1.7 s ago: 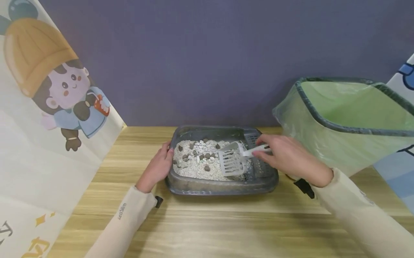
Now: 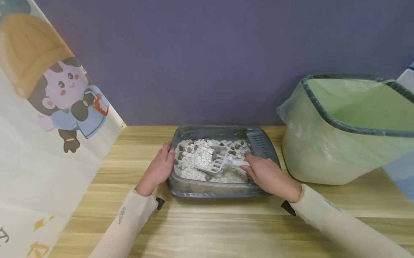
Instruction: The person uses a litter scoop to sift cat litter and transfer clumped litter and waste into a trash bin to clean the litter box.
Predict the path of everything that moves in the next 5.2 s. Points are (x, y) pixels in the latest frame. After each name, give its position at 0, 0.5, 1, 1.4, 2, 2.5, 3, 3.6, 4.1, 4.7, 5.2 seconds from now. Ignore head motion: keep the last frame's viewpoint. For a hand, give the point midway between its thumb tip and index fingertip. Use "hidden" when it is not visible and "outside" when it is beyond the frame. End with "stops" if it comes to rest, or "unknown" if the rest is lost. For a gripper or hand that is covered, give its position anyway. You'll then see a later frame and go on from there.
white slotted litter scoop: (222, 161) (221, 146) (223, 143) (228, 132) (227, 139) (223, 149) (219, 144) (220, 145) (223, 144) (225, 146) (221, 148)
right hand: (246, 169) (248, 160) (252, 156) (261, 144) (262, 148) (253, 154) (253, 153) (255, 153) (255, 153) (251, 155) (249, 155)

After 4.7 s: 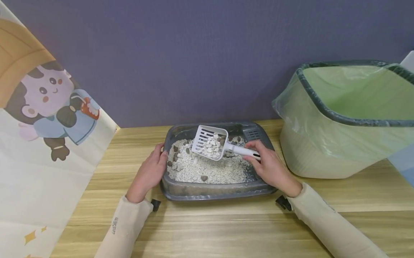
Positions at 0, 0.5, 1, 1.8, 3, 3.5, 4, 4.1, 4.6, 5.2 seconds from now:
white slotted litter scoop: (219, 145) (215, 147) (215, 148) (217, 144) (212, 151) (222, 133) (331, 73) (357, 65) (377, 82) (365, 56)
right hand: (247, 153) (244, 154) (244, 155) (245, 151) (244, 155) (264, 144) (405, 82) outside outside outside

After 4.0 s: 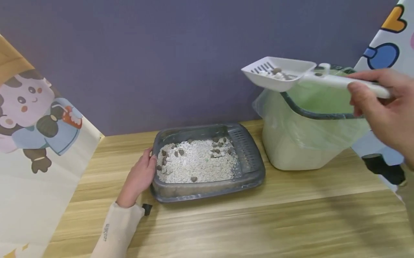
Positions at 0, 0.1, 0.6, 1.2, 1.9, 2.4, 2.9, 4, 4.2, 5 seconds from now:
white slotted litter scoop: (298, 75) (318, 68) (336, 83) (323, 61) (216, 163) (200, 172) (190, 170) (194, 145) (195, 143) (199, 135)
right hand: (353, 81) (377, 71) (389, 83) (376, 76) (240, 153) (222, 172) (212, 169) (229, 149) (231, 147) (236, 142)

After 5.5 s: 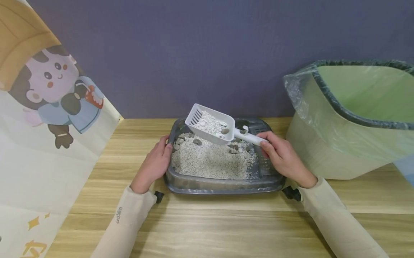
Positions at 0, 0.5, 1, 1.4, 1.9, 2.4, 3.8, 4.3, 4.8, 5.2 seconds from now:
white slotted litter scoop: (220, 128) (220, 138) (222, 139) (221, 142) (224, 137) (224, 134) hidden hidden (279, 116) (249, 146)

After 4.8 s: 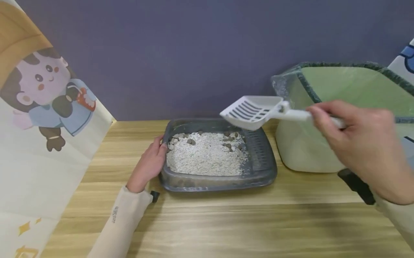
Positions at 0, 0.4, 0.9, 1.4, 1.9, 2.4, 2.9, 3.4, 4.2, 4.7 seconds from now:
white slotted litter scoop: (267, 113) (241, 142) (224, 146) (226, 139) (227, 134) (226, 133) (225, 132) (239, 134) (229, 135) (219, 138)
right hand: (315, 110) (254, 132) (212, 133) (206, 135) (210, 118) (202, 133) (216, 113) (257, 125) (250, 131) (241, 136)

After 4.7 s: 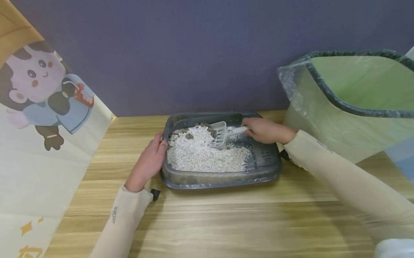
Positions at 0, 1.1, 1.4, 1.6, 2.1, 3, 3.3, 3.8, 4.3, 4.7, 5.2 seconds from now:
white slotted litter scoop: (223, 134) (219, 129) (219, 128) (213, 129) (208, 137) (212, 132) (214, 134) (217, 135) (217, 130) (214, 132) (213, 133)
right hand: (245, 132) (254, 135) (255, 135) (249, 140) (244, 146) (247, 140) (247, 141) (248, 140) (249, 138) (248, 141) (247, 142)

